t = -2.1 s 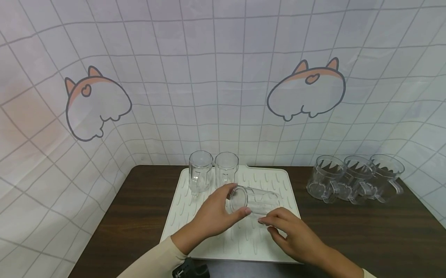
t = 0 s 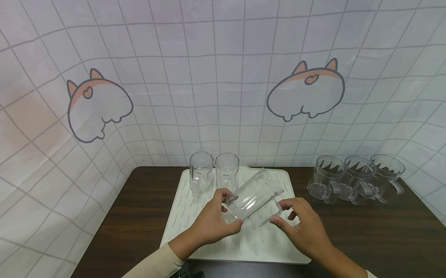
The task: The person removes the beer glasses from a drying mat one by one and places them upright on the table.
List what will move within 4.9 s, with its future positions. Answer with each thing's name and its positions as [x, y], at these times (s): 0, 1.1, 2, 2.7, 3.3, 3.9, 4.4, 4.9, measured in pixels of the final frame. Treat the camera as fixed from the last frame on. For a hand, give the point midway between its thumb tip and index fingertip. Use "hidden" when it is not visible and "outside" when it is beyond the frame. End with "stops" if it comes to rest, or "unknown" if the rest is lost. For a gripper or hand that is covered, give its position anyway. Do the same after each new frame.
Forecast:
clear beer mug with handle: [254, 196] [253, 200] [259, 200] [281, 200] [299, 200] [315, 200] [332, 205] [349, 208]
left hand: [236, 205] [243, 211] [239, 209] [210, 216] [186, 222] [179, 225] [178, 227] [178, 228]
right hand: [271, 209] [262, 220] [267, 224] [291, 224] [306, 223] [324, 226] [341, 231] [360, 235]

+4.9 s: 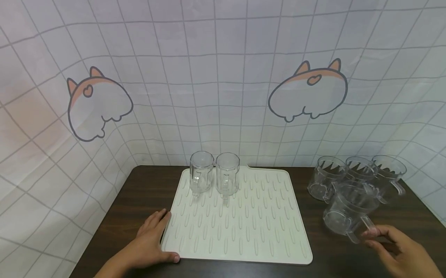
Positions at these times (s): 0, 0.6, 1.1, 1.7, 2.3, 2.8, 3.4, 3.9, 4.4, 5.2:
clear beer mug with handle: [350, 209] [368, 212] [382, 214] [390, 213] [389, 209] stops
right hand: [360, 236] [383, 236] [392, 236] [399, 233] [398, 232] [398, 225] [399, 213] [351, 208] [319, 201] [283, 194]

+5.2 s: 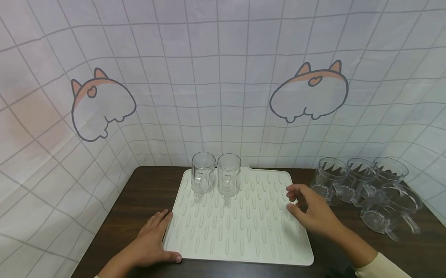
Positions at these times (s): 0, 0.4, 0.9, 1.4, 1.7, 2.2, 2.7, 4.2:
clear beer mug with handle: [229, 174] [229, 174] [229, 174] [229, 174] [229, 174] [229, 174] [229, 174] [245, 188]
right hand: [284, 195] [271, 194] [258, 193] [247, 193] [241, 192] [231, 193] [226, 191] [244, 206]

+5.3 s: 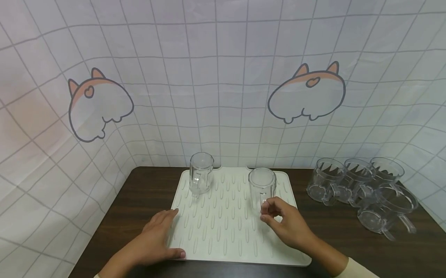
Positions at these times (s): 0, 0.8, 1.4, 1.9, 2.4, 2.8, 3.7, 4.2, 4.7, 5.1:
clear beer mug with handle: [263, 192] [258, 192] [257, 192] [256, 192] [255, 192] [253, 193] stops
left hand: [184, 226] [206, 208] [219, 200] [230, 192] [241, 183] [243, 182] [237, 186] [234, 190] [233, 192] [234, 194]
right hand: [259, 210] [260, 211] [258, 211] [258, 212] [256, 212] [255, 213] [260, 206] [265, 202] stops

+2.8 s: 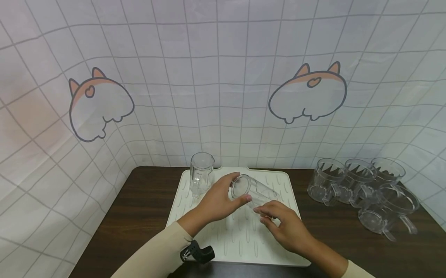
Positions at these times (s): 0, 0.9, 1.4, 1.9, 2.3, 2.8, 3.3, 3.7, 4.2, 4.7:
left hand: [243, 182] [237, 186] [234, 190] [233, 193] [234, 194] [240, 198] [242, 200] [243, 199] [243, 200] [237, 200]
right hand: [255, 213] [260, 207] [265, 202] [268, 201] [267, 204] [262, 206] [257, 208] [252, 211] [251, 215] [262, 214]

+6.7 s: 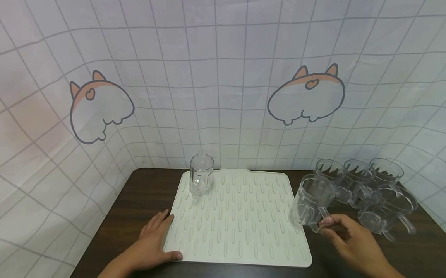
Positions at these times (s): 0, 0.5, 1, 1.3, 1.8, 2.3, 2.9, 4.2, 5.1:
clear beer mug with handle: [313, 201] [325, 205] [336, 209] [344, 211] [354, 213] [356, 212] stops
right hand: [319, 224] [329, 229] [342, 233] [349, 236] [356, 237] [361, 237] [362, 236] [336, 232] [283, 209]

